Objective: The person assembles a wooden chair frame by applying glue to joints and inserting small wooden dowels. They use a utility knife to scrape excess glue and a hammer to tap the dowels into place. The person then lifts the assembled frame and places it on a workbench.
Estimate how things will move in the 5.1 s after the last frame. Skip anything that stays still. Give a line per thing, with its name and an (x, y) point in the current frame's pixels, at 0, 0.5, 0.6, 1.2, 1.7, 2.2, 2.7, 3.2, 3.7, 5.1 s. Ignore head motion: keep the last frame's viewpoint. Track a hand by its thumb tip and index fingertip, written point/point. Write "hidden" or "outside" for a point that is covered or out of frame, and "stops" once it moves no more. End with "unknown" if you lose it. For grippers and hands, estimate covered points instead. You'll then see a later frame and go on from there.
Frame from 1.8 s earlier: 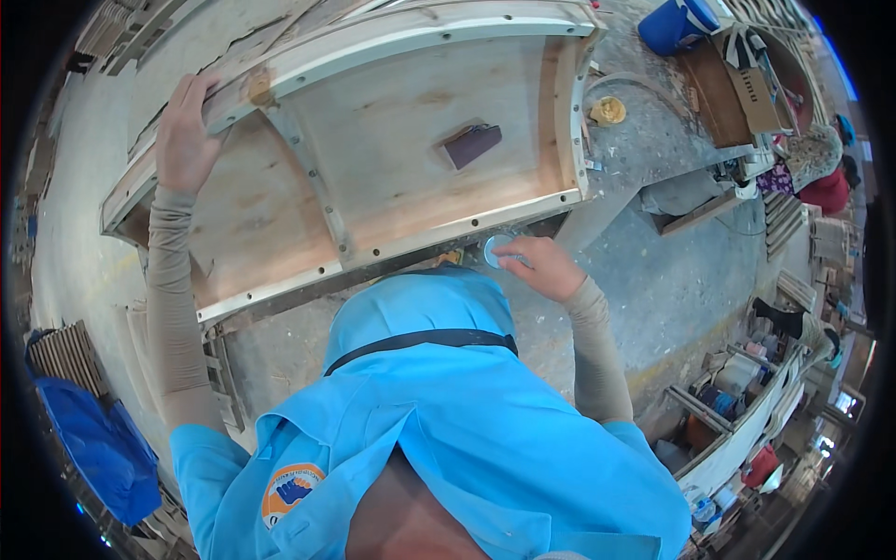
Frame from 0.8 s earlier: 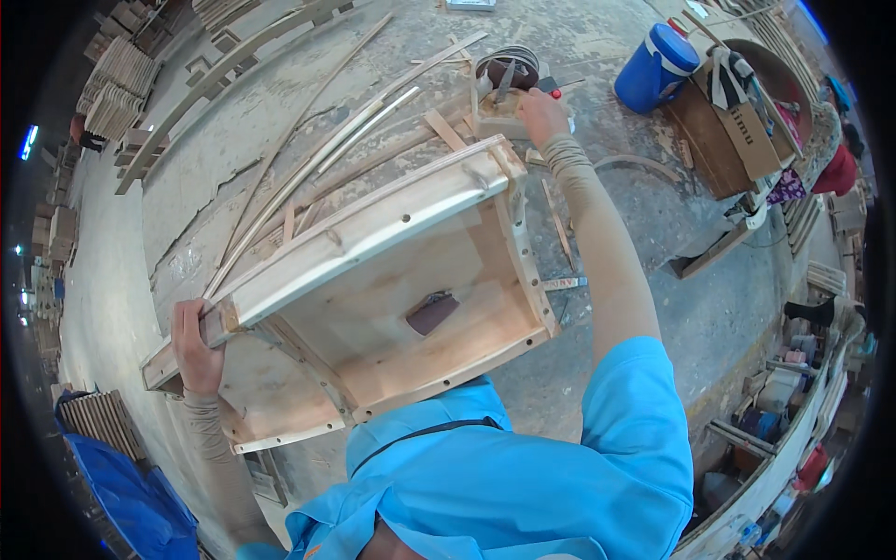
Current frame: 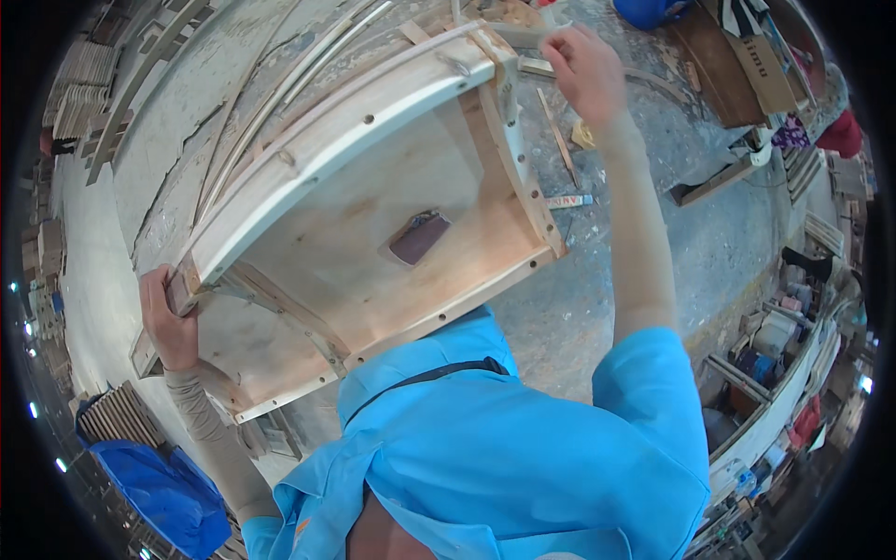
curved wooden furniture frame: (336, 245) (334, 239) (334, 239) (331, 243) (331, 242) (333, 242) (330, 245) (325, 245) (325, 246) (255, 312)
left hand: (185, 297)/(167, 268) (183, 282)/(164, 255) (185, 281)/(163, 255) (187, 280)/(163, 256) (188, 280)/(164, 256) (189, 280)/(163, 256) (190, 280)/(164, 256) (189, 280)/(165, 257) (189, 280)/(165, 257) (189, 303)/(150, 290)
right hand: (552, 47)/(552, 45) (576, 244)/(578, 241) (570, 244)/(574, 241) (561, 269)/(562, 237) (577, 274)/(568, 234) (575, 272)/(565, 232) (567, 270)/(556, 229) (576, 268)/(570, 224) (566, 272)/(560, 230) (259, 224)/(206, 206)

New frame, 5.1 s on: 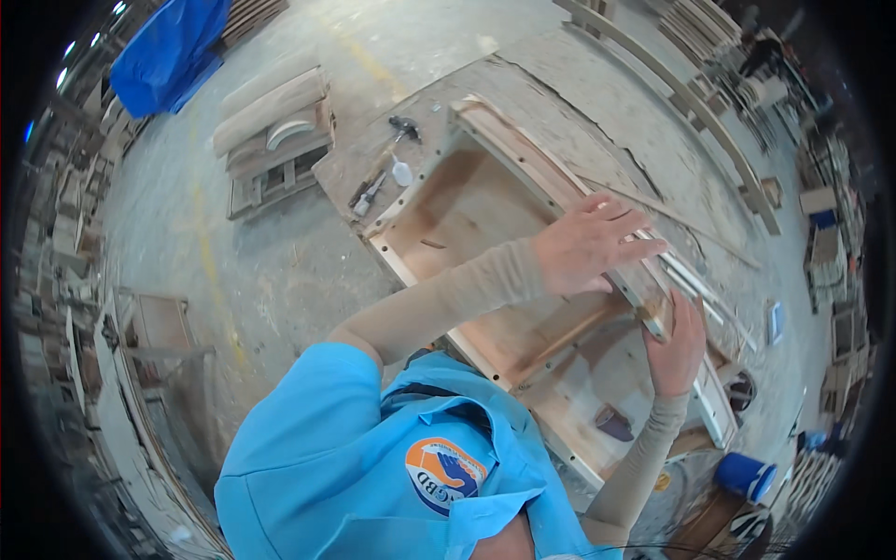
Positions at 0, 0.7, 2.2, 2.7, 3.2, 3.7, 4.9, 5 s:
curved wooden furniture frame: (553, 294) (591, 332) (602, 350) (604, 356) (607, 362) (611, 365) (604, 349) (605, 349)
white plastic glue bottle: (402, 172) (402, 167) (637, 446) (625, 455) (621, 458) (617, 459) (670, 448) (680, 444)
left hand: (616, 267)/(655, 246) (410, 175)/(411, 155) (636, 467)/(644, 459) (626, 471)/(634, 463) (623, 473)/(633, 465) (621, 475)/(629, 466) (664, 475)/(681, 460) (674, 469)/(694, 452)
right hand: (651, 326)/(674, 286) (651, 332)/(677, 298) (638, 269)/(640, 276) (644, 270)/(650, 269) (650, 275)/(655, 274) (649, 283)/(656, 282) (641, 262)/(646, 261) (643, 259)/(647, 258)

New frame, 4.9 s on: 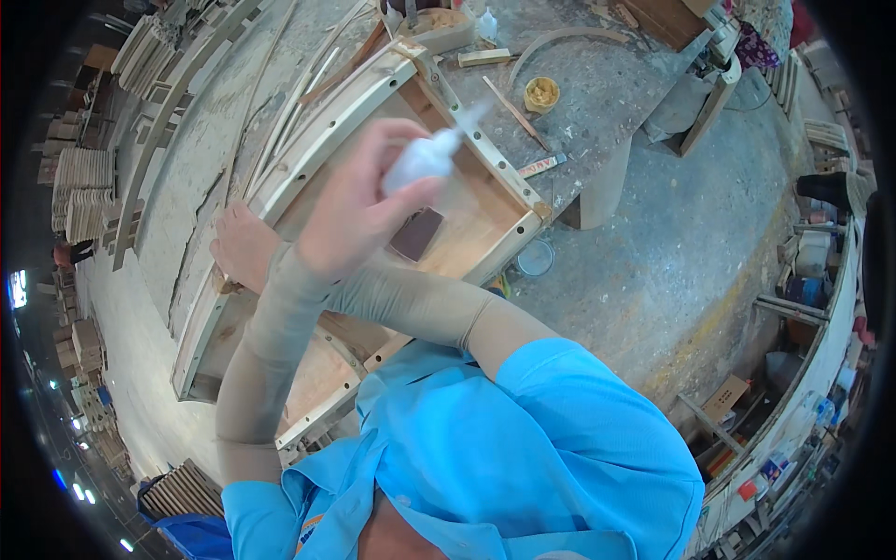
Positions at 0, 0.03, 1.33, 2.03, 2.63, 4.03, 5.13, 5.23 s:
curved wooden furniture frame: (343, 245) (342, 244) (308, 266) (306, 267) (311, 266) (318, 271) stops
white plastic glue bottle: (420, 162) (400, 157) (186, 283) (197, 285) (196, 273) (186, 269) stops
left hand: (441, 189)/(432, 144) (419, 183)/(405, 132) (195, 279)/(180, 275) (209, 282)/(191, 279) (206, 272)/(189, 267) (197, 265)/(180, 258) stops
right hand: (232, 252)/(233, 242) (230, 250)/(231, 240) (471, 19)/(475, 19) (448, 25)/(453, 28) (502, 62)/(506, 62) (550, 181)/(552, 176) stops

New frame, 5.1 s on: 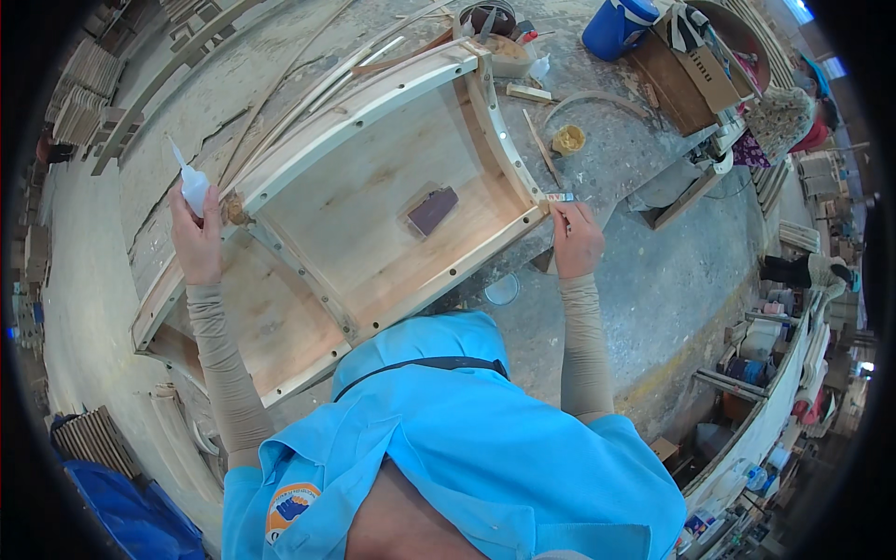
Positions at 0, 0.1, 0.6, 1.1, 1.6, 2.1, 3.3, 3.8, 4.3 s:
right hand: (558, 210)/(558, 205) (557, 210)/(558, 205) (555, 213)/(554, 204) (560, 241)/(547, 202) (561, 242)/(552, 203) (554, 246)/(549, 206) (563, 250)/(563, 209) stops

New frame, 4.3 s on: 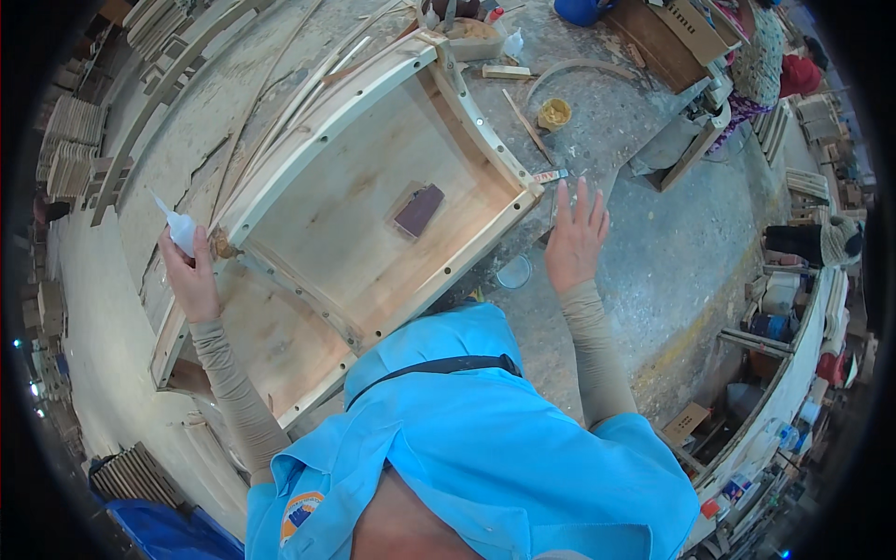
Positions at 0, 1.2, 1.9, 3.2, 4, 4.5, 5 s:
white plastic glue bottle: (182, 232) (183, 232) (182, 218) (494, 186) stops
left hand: (195, 227)/(180, 223) (198, 229)/(182, 222) (199, 213)/(186, 204) (483, 193)/(483, 178) (483, 194)/(490, 175) (489, 187)/(491, 180) (483, 189)/(485, 183)
right hand: (565, 226)/(556, 181) (494, 164)/(508, 104) (290, 170)/(282, 162) (271, 176)/(273, 171) stops

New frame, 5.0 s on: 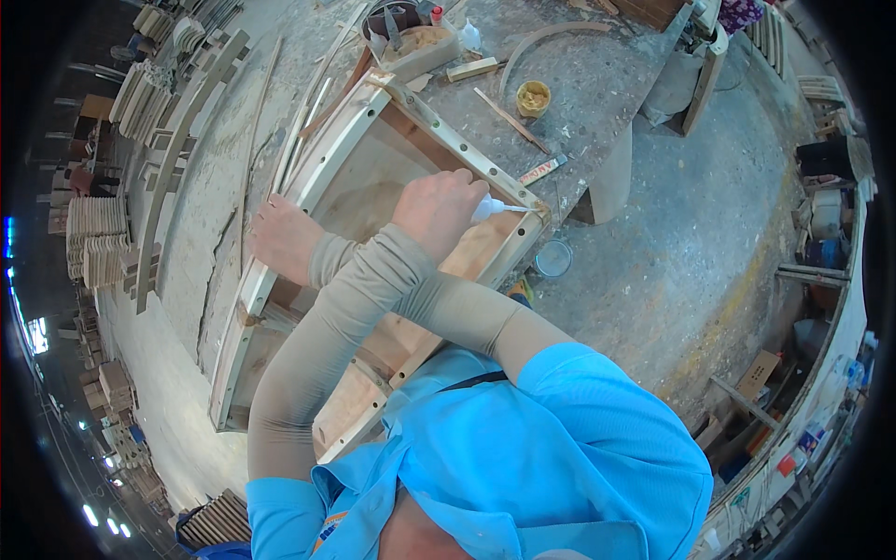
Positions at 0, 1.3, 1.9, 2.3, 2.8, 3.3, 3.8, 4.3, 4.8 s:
curved wooden furniture frame: (364, 277) (356, 281) (374, 278) (374, 267) (362, 280) (340, 308) stops
white plastic glue bottle: (486, 207) (421, 196) (267, 432) (272, 442) (291, 476) (314, 462) (302, 437) stops
left hand: (470, 210)/(470, 203) (426, 222)/(415, 179) (278, 428)/(260, 424) (283, 440)/(265, 440) (295, 470)/(283, 477) (317, 456)/(306, 461) (308, 432)/(295, 436) stops
right hand: (271, 249)/(274, 244) (291, 241)/(279, 235) (341, 209)/(324, 199) (348, 197)/(330, 186) (340, 214)/(314, 203) (376, 295)/(346, 276) (413, 311)/(385, 282) (410, 302)/(387, 274) (407, 305)/(389, 277)

